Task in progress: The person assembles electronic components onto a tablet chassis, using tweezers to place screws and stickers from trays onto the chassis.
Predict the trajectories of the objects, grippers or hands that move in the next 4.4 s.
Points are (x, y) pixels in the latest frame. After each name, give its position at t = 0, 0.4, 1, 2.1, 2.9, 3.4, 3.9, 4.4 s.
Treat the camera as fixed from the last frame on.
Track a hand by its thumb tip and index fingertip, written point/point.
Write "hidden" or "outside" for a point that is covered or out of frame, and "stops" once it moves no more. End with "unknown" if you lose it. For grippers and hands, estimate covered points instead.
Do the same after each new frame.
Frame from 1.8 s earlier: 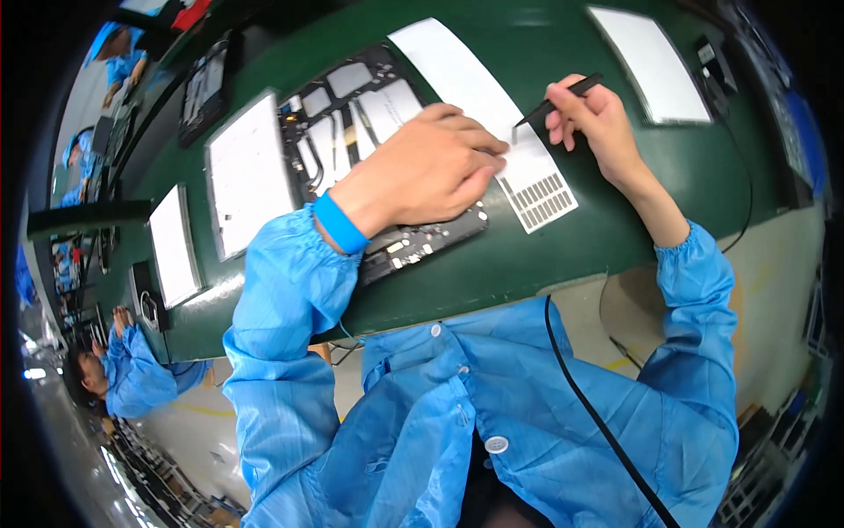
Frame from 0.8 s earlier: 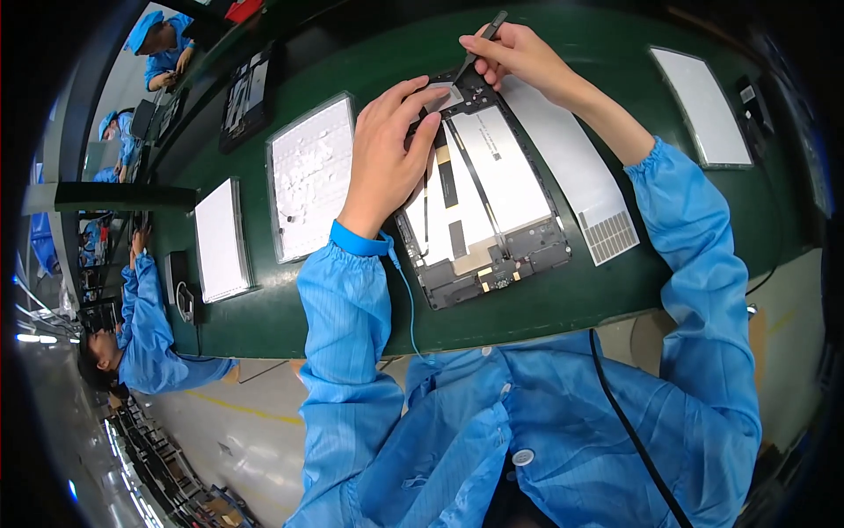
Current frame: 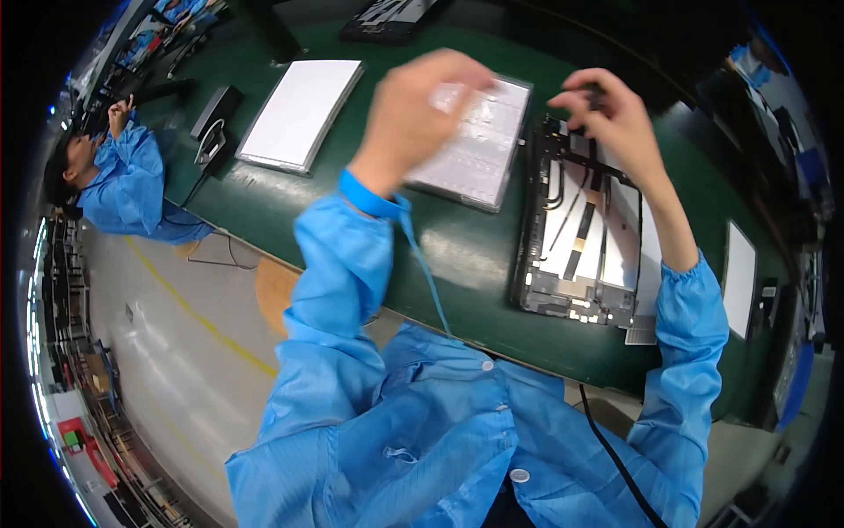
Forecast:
black tweezers: (595, 100) (423, 95) (471, 80) (520, 49) (666, 159) (635, 159) stops
left hand: (476, 78)/(483, 82) (357, 65)/(377, 83) (415, 102)/(411, 91) (423, 127)/(426, 120) (621, 167)/(617, 160) (610, 176)/(605, 170) (602, 168)/(592, 162) (595, 156)/(587, 143)
right hand: (567, 98)/(565, 86) (413, 140)/(417, 117) (443, 93)/(459, 84) (483, 65)/(503, 59) (638, 157)/(649, 151) (615, 166)/(619, 150) stops

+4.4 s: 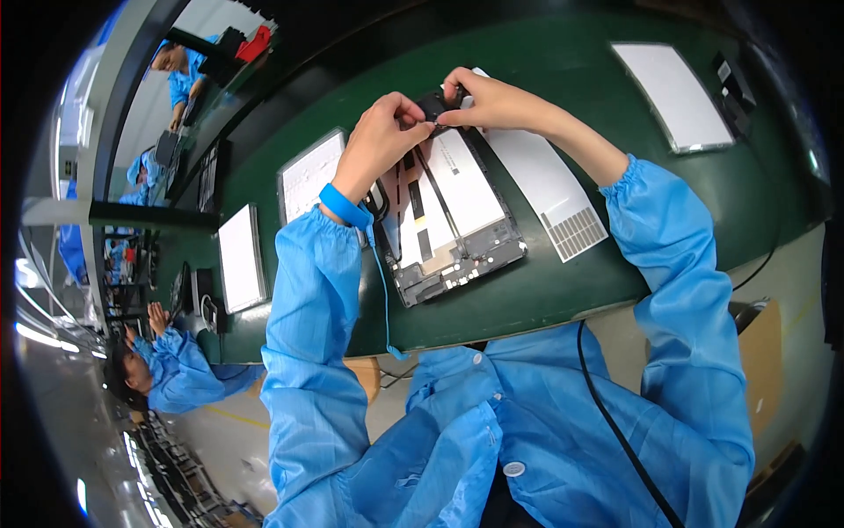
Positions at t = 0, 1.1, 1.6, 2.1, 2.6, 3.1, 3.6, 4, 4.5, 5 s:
black tweezers: (459, 94) hidden (585, 78) (574, 173) (590, 157) (409, 94) (402, 110) (398, 111) (534, 120) (546, 120)
white sticker backing strip: (541, 172) (541, 172) (541, 172) (541, 172) (541, 172) (541, 172) (541, 172) (541, 172) (519, 156) (512, 124)
black tablet chassis: (442, 205) (359, 65) (284, 126) stops
left hand: (421, 127)/(409, 124) (424, 206)/(403, 166) (488, 259)/(508, 233) (538, 282)/(560, 243) (551, 277)/(555, 225) (382, 182)/(367, 159) (381, 182)/(368, 153) (381, 184)/(383, 164) (370, 179)/(378, 159) (506, 181)/(497, 139)
right hand: (437, 123)/(449, 102) (381, 31)/(392, 20) (557, 80)/(544, 79) (560, 180)/(559, 182) (580, 151)/(580, 154) (392, 101)/(405, 106) (385, 111)/(404, 118) (378, 118)/(396, 120) (518, 147)/(499, 126) (528, 169)/(521, 132)

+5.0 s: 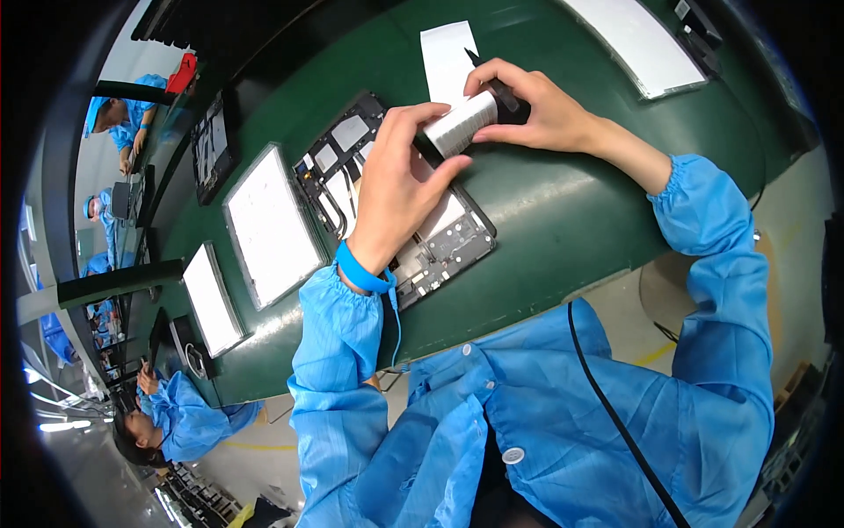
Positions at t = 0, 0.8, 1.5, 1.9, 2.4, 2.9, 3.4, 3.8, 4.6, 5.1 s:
black tweezers: (493, 82) (528, 113) (563, 109) (565, 110) (455, 60) (378, 71) (375, 76) (384, 48) (329, 121) (316, 150)
white sticker backing strip: (455, 92) (460, 107) (465, 119) stops
left hand: (460, 159)/(441, 113) (485, 192)/(477, 128) (538, 257)/(533, 194) unknown
right hand: (482, 140)/(467, 99) (521, 156)/(502, 119) (549, 122)/(542, 121) (550, 121)/(547, 124) (448, 50)/(443, 66) (358, 71)/(375, 87) (358, 70)/(373, 87) (370, 47)/(373, 60) (311, 147)/(301, 144) (300, 185)/(290, 181)

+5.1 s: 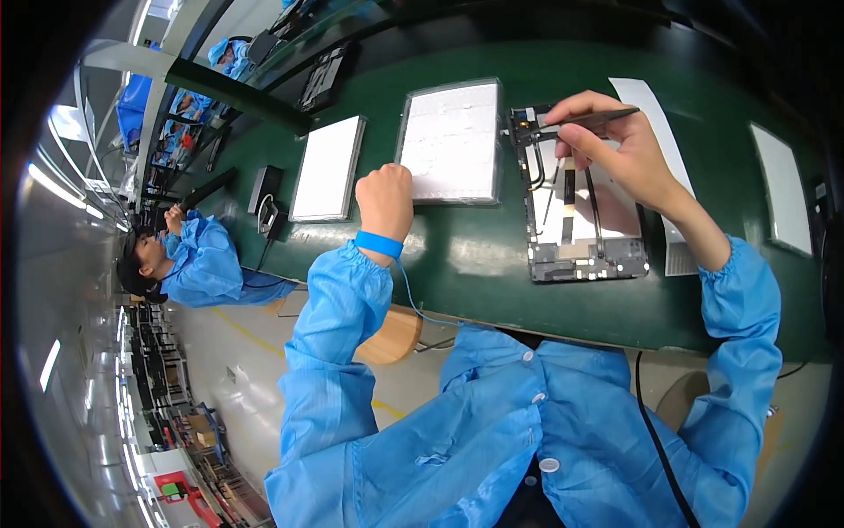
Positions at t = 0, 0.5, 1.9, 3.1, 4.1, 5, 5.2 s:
black tweezers: (591, 119) (583, 118) (482, 138) (480, 143) (643, 117) (619, 118) (622, 119)
left hand: (392, 181)/(392, 183) (378, 168)/(378, 170) (449, 154)/(448, 148) (443, 160)/(442, 158) (595, 122)/(606, 75) (596, 130)/(592, 123) (597, 134)/(593, 128)
right hand: (563, 132)/(549, 122) (560, 120)/(543, 115) (464, 150)/(471, 148) (454, 156)/(454, 157) (619, 116)/(618, 112) (603, 121)/(607, 117) (604, 126)/(609, 120)

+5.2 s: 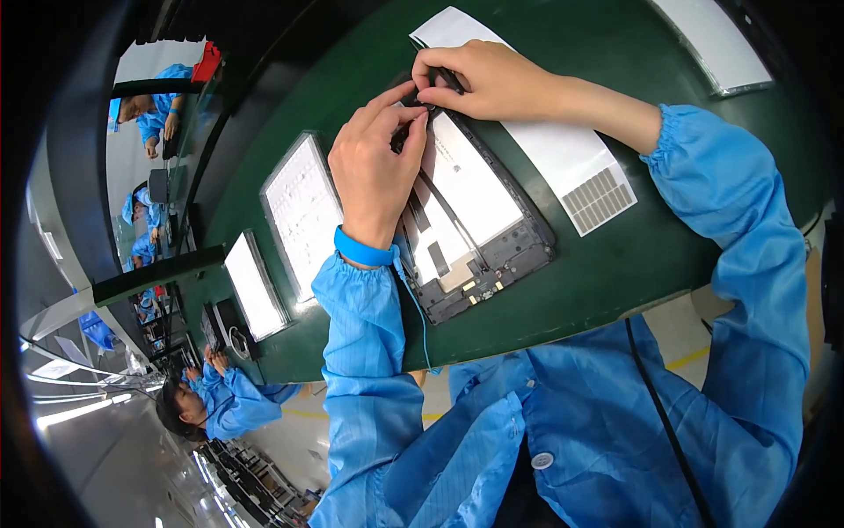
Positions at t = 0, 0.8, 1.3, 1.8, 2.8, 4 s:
black tweezers: (442, 73) (439, 80) (441, 80) (501, 91) (539, 89) (523, 77)
clear plastic tray with white paper scraps: (306, 219) (306, 219) (306, 219) (306, 219) (315, 216) (258, 281)
left hand: (420, 116)/(413, 113) (419, 124)/(410, 120) (402, 129)/(381, 100) (369, 289)/(335, 254) (275, 252)/(279, 248) (239, 307)/(240, 306)
right hand: (425, 98)/(429, 85) (420, 107)/(426, 92) (430, 106)/(439, 81) (494, 134)/(491, 105) (528, 98)/(514, 84) (521, 96)/(501, 79)

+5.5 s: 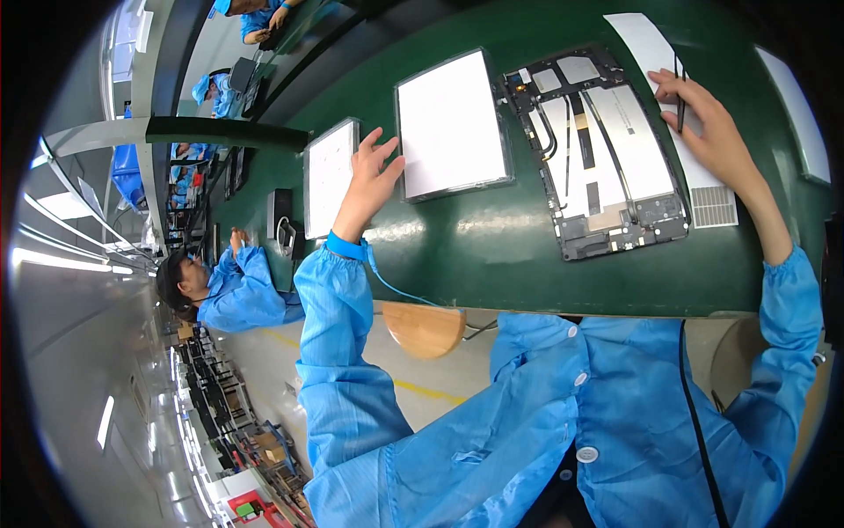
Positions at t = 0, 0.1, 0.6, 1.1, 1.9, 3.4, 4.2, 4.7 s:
black tweezers: (681, 92) (683, 95) (677, 96) (679, 99) (680, 100) (664, 121) hidden hidden
black tablet chassis: (596, 152) (596, 152) (596, 152) (596, 152) (596, 152) (614, 149) outside outside
white cover sheet: (451, 125) (451, 125) (447, 126) (344, 128) (332, 174) stops
left hand: (400, 158)/(398, 140) (399, 156)/(399, 137) (380, 146)/(392, 136) (303, 154)/(308, 141) (341, 198)/(327, 177) (597, 229)/(543, 173) (600, 239)/(612, 220) outside
right hand: (672, 111)/(663, 89) (674, 111)/(665, 90) (673, 116)/(665, 97) (672, 117)/(661, 92) (672, 115)/(660, 90) (642, 134)/(658, 120) outside unknown

